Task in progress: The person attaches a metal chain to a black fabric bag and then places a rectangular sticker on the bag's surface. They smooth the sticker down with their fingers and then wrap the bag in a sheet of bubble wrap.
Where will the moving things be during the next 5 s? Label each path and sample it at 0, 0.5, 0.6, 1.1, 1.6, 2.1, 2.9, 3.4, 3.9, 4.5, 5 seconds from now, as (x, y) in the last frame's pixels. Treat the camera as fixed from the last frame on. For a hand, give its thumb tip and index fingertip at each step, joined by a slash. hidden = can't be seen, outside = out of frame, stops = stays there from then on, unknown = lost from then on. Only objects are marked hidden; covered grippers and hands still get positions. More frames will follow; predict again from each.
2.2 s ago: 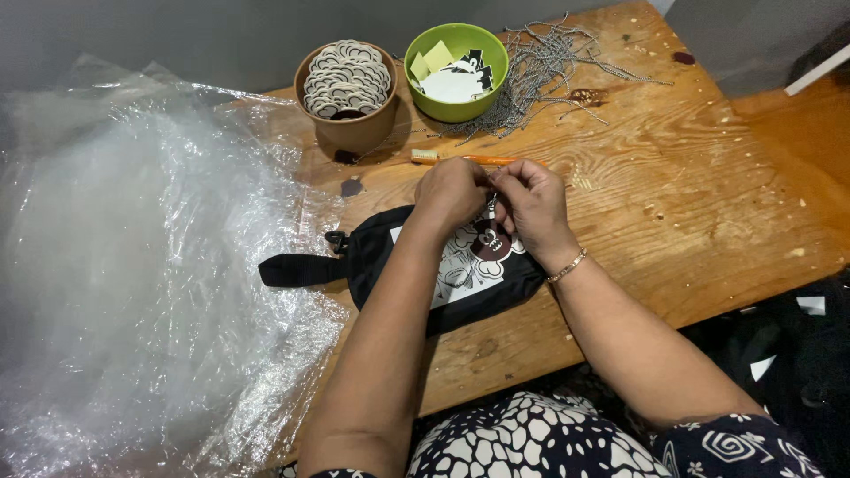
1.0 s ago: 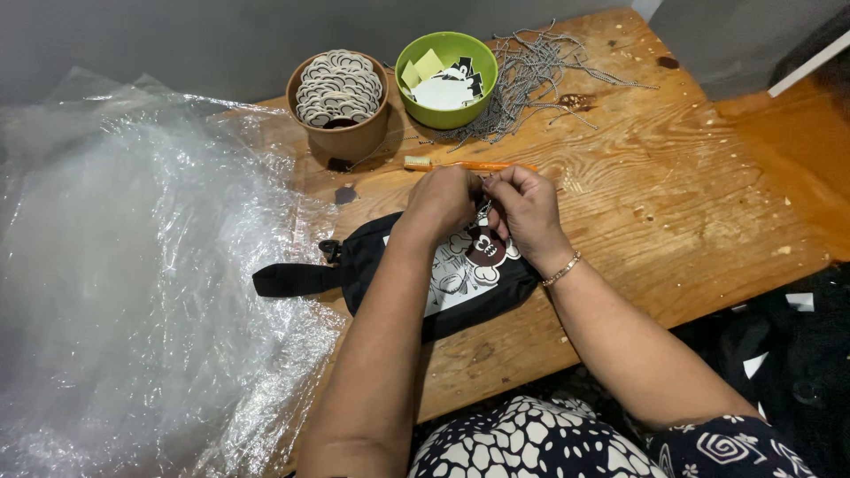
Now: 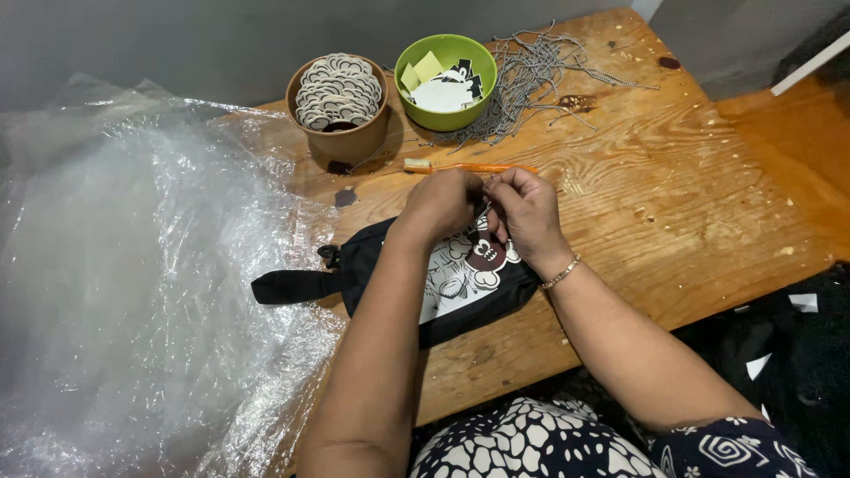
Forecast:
left hand: (470, 207)/(484, 202) (473, 201)/(472, 199) (472, 199)/(470, 197) (475, 196)/(473, 201) (467, 186)/(468, 190) (470, 184)/(472, 188) (473, 191)/(472, 189) (475, 192)/(474, 186) (475, 191)/(474, 186) (474, 192)/(476, 185) (473, 198)/(478, 186)

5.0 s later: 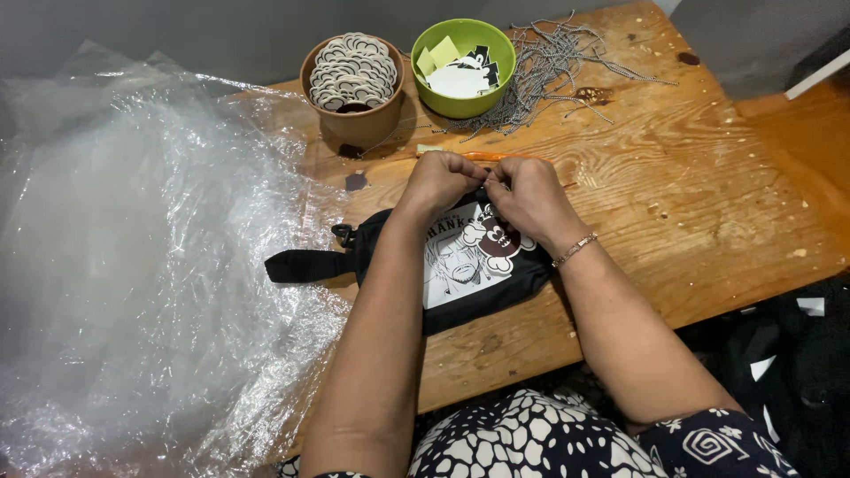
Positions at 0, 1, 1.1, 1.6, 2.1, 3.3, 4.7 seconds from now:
left hand: (484, 188)/(489, 177) (479, 190)/(476, 165) (479, 190)/(474, 166) (475, 191)/(479, 175) (486, 190)/(486, 177) (475, 170)/(484, 158) (497, 196)/(497, 185)
right hand: (493, 183)/(494, 191) (486, 189)/(481, 182) (485, 190)/(480, 183) (486, 189)/(482, 183) (489, 187)/(483, 182) (490, 173)/(484, 170) (505, 157)/(497, 146)

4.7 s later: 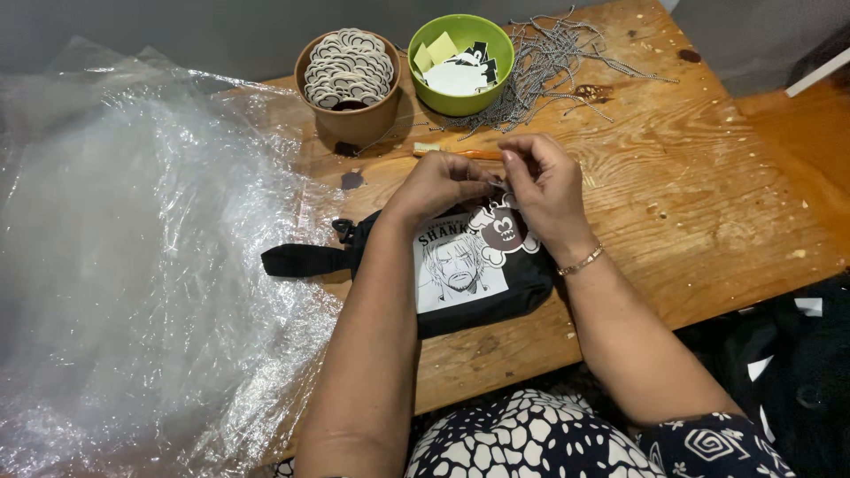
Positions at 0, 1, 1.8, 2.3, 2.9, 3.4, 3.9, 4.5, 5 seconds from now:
left hand: (495, 195)/(496, 184) (482, 178)/(490, 169) (493, 183)/(489, 173) (490, 176)/(489, 162) (483, 172)/(490, 173) (483, 187)/(496, 182) (485, 182)/(485, 166) (484, 181)/(487, 163) (489, 177)/(487, 167)
right hand: (503, 156)/(496, 144) (492, 196)/(481, 192) (494, 185)/(477, 185) (489, 185)/(484, 190) (486, 193)/(483, 186) (494, 191)/(487, 180) (484, 186)/(488, 180) (484, 190)/(490, 183) (491, 180)/(491, 174)

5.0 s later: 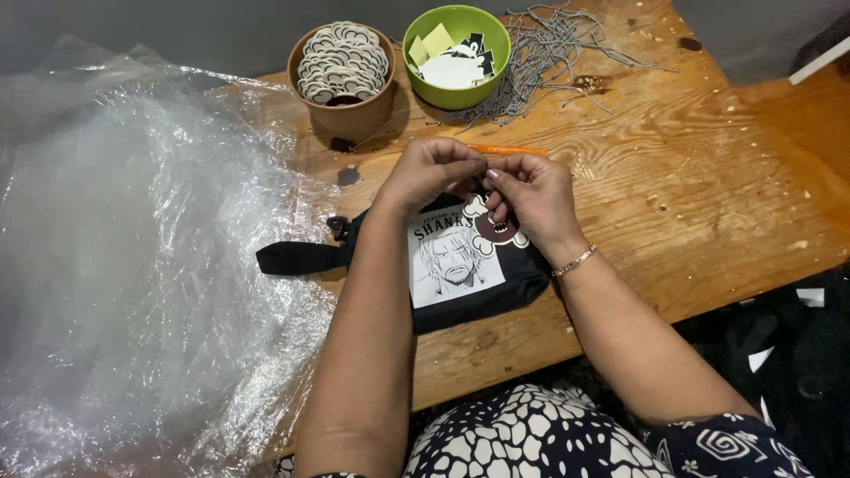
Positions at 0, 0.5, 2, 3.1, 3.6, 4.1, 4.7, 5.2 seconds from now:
left hand: (486, 170)/(484, 160) (480, 167)/(478, 160) (490, 201)/(488, 183) (483, 181)/(483, 185) (484, 179)/(483, 182) (488, 182)/(485, 183) (484, 173)/(484, 181) (482, 175)/(481, 181)

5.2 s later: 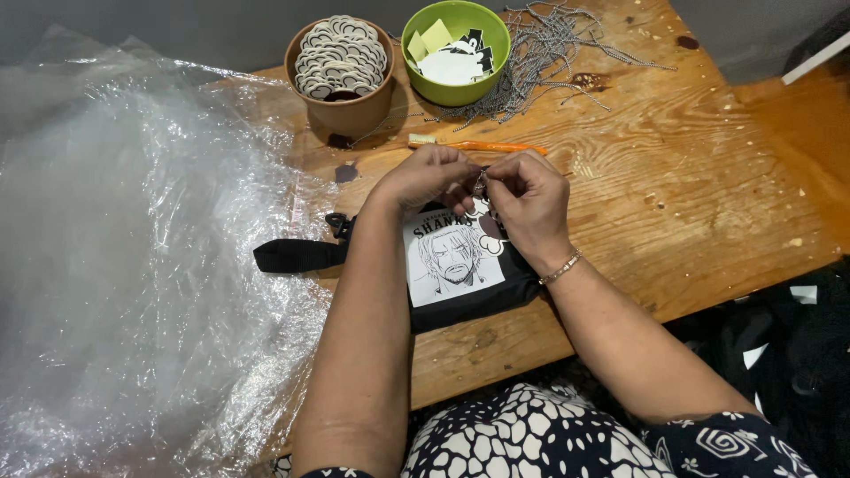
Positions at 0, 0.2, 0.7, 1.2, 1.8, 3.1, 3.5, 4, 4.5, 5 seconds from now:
black fabric pouch with white print: (445, 262) (445, 262) (445, 262) (445, 262) (445, 262) (450, 260) (448, 256) (447, 254) (457, 252) (451, 237)
skull-and-crossbones tag with ball chain: (491, 224) (492, 224) (494, 223) (492, 227) (498, 225) (502, 234) (502, 233) (497, 227) (499, 244) (501, 210)
left hand: (481, 174)/(481, 180) (489, 175)/(486, 179) (480, 176)/(479, 180) (486, 174)/(480, 178) (495, 205)/(497, 180) (480, 219)/(474, 196) (508, 239)/(476, 209) (507, 245)/(443, 198) (531, 252)/(459, 187) (510, 221)/(458, 183)
right hand: (491, 177)/(490, 177) (494, 178)/(491, 175) (486, 185)/(489, 181) (487, 217)/(494, 213) (508, 183)/(501, 180) (504, 214)/(499, 199) (508, 193)/(493, 188) (511, 187)/(494, 182) (465, 186)/(455, 186) (505, 185)/(493, 189)

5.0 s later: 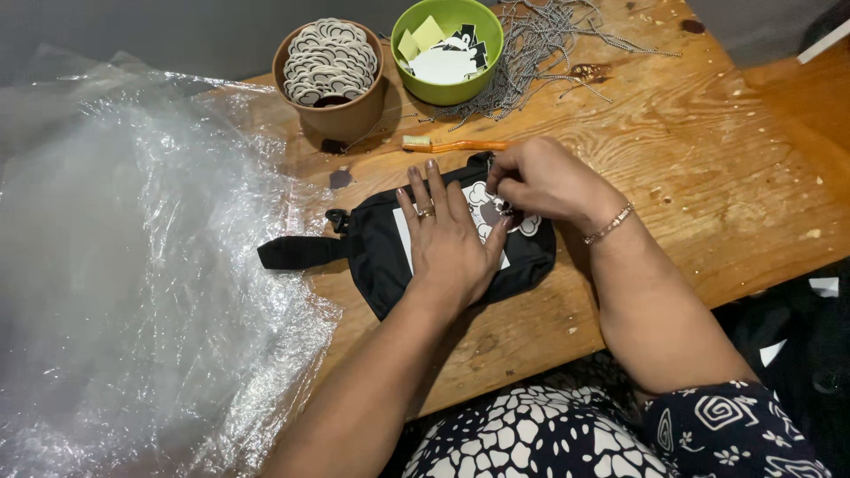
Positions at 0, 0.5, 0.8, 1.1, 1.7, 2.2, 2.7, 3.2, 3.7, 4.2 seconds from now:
black fabric pouch with white print: (450, 242) (451, 242) (452, 239) (453, 243) (455, 248) (462, 255) (459, 247) (456, 245) (460, 248) (460, 252)
skull-and-crossbones tag with ball chain: (501, 212) (503, 213) (502, 213) (503, 218) (496, 233) (511, 240) (504, 239) (503, 241) stops
left hand: (510, 223)/(455, 186) (512, 225)/(457, 196) (509, 220)/(461, 199) (474, 224)/(424, 177) (437, 197)/(417, 187) (424, 197)/(398, 196) (414, 197)/(400, 188) (423, 191)/(398, 170) (432, 194)/(407, 188) (424, 209)/(407, 183)
right hand: (503, 187)/(492, 190) (498, 164)/(498, 157) (488, 181)/(500, 170) (487, 193)/(493, 184) (451, 184)/(454, 183) (458, 181)/(468, 181) (456, 179)/(463, 177) (470, 191)/(483, 187) stops

